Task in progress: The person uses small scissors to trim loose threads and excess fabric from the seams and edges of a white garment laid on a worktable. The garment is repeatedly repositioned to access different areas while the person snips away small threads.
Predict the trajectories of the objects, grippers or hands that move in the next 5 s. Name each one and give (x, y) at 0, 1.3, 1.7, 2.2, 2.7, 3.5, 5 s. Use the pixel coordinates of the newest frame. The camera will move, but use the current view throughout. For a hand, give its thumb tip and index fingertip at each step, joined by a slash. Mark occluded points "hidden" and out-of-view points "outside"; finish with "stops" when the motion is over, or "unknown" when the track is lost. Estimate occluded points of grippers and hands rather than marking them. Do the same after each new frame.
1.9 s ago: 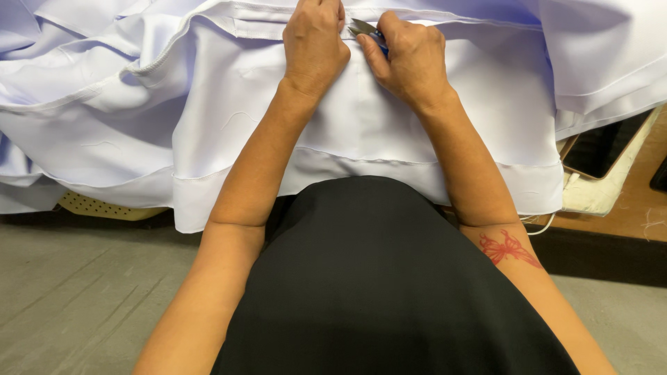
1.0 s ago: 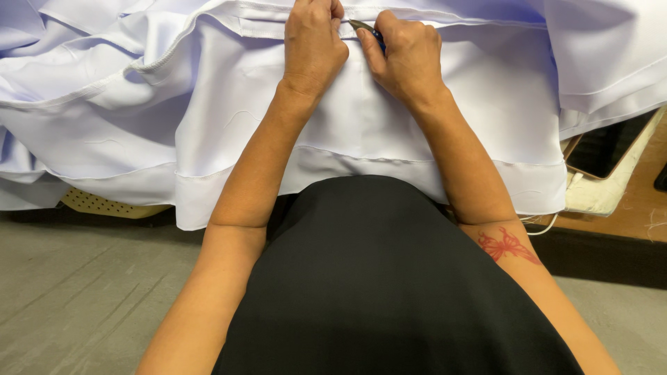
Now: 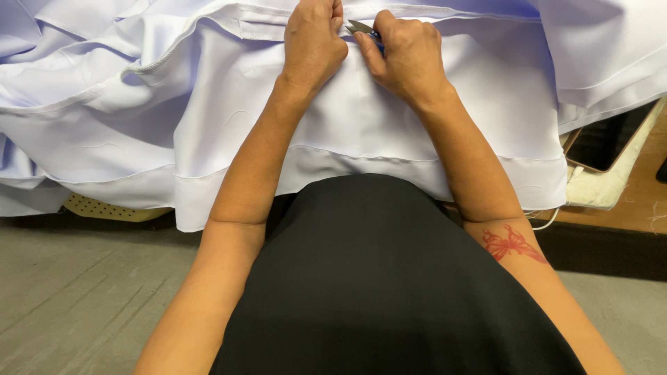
small blue-handled scissors: (367, 31) (379, 34) (365, 31) (356, 26) (367, 24) (385, 22) (390, 13)
left hand: (334, 22)/(334, 25) (333, 24)/(331, 26) (340, 19)/(333, 25) (339, 21)/(332, 26) (344, 26)/(347, 23) outside/(339, 8) outside/(346, 7)
right hand: (360, 35)/(382, 39) (367, 34)/(387, 44) (355, 35)/(378, 40) (354, 29)/(375, 32) outside/(423, 10) (380, 24)/(388, 28) (382, 17)/(400, 24)

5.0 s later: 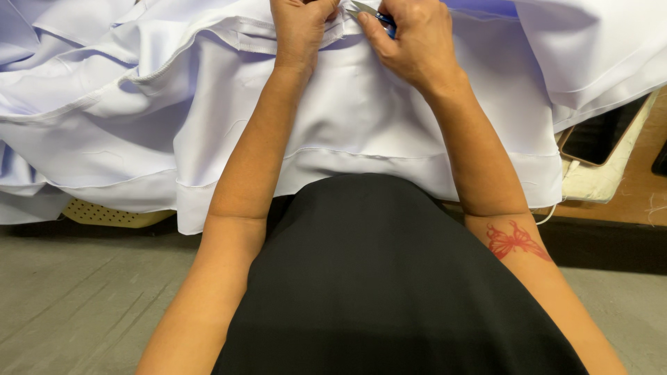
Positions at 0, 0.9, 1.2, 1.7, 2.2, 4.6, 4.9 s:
small blue-handled scissors: (373, 14) (377, 2) outside (546, 29) (595, 12) (481, 74) (473, 112)
white garment: (363, 102) (356, 100) (344, 98) (333, 101) (333, 90) (344, 81) (322, 83)
left hand: outside/(330, 10) (327, 4)/(326, 12) (197, 11)/(190, 20) (236, 71)/(205, 34) (199, 59)/(183, 30) (338, 63)/(317, 29) (421, 102)/(425, 90)
right hand: (366, 18)/(384, 24) outside/(395, 17) (386, 0)/(392, 18) (542, 18)/(557, 16) (613, 37)/(635, 2) (474, 80)/(469, 65) (476, 110)/(471, 92)

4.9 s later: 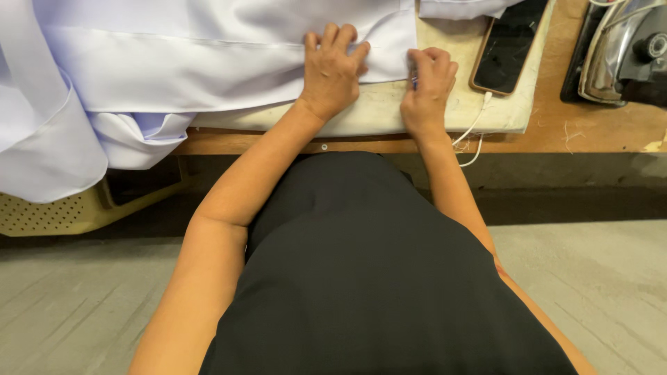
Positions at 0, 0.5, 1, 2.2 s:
small blue-handled scissors: (414, 76) (437, 76) (482, 11) (397, 84)
white garment: (255, 50) (259, 39) (242, 26) (259, 43)
left hand: (362, 68)/(363, 53) outside/(186, 8) (215, 89)/(213, 65) (402, 44)/(399, 49)
right hand: (416, 75)/(409, 55) (424, 65)/(422, 59) outside/(468, 9) (392, 79)/(389, 73)

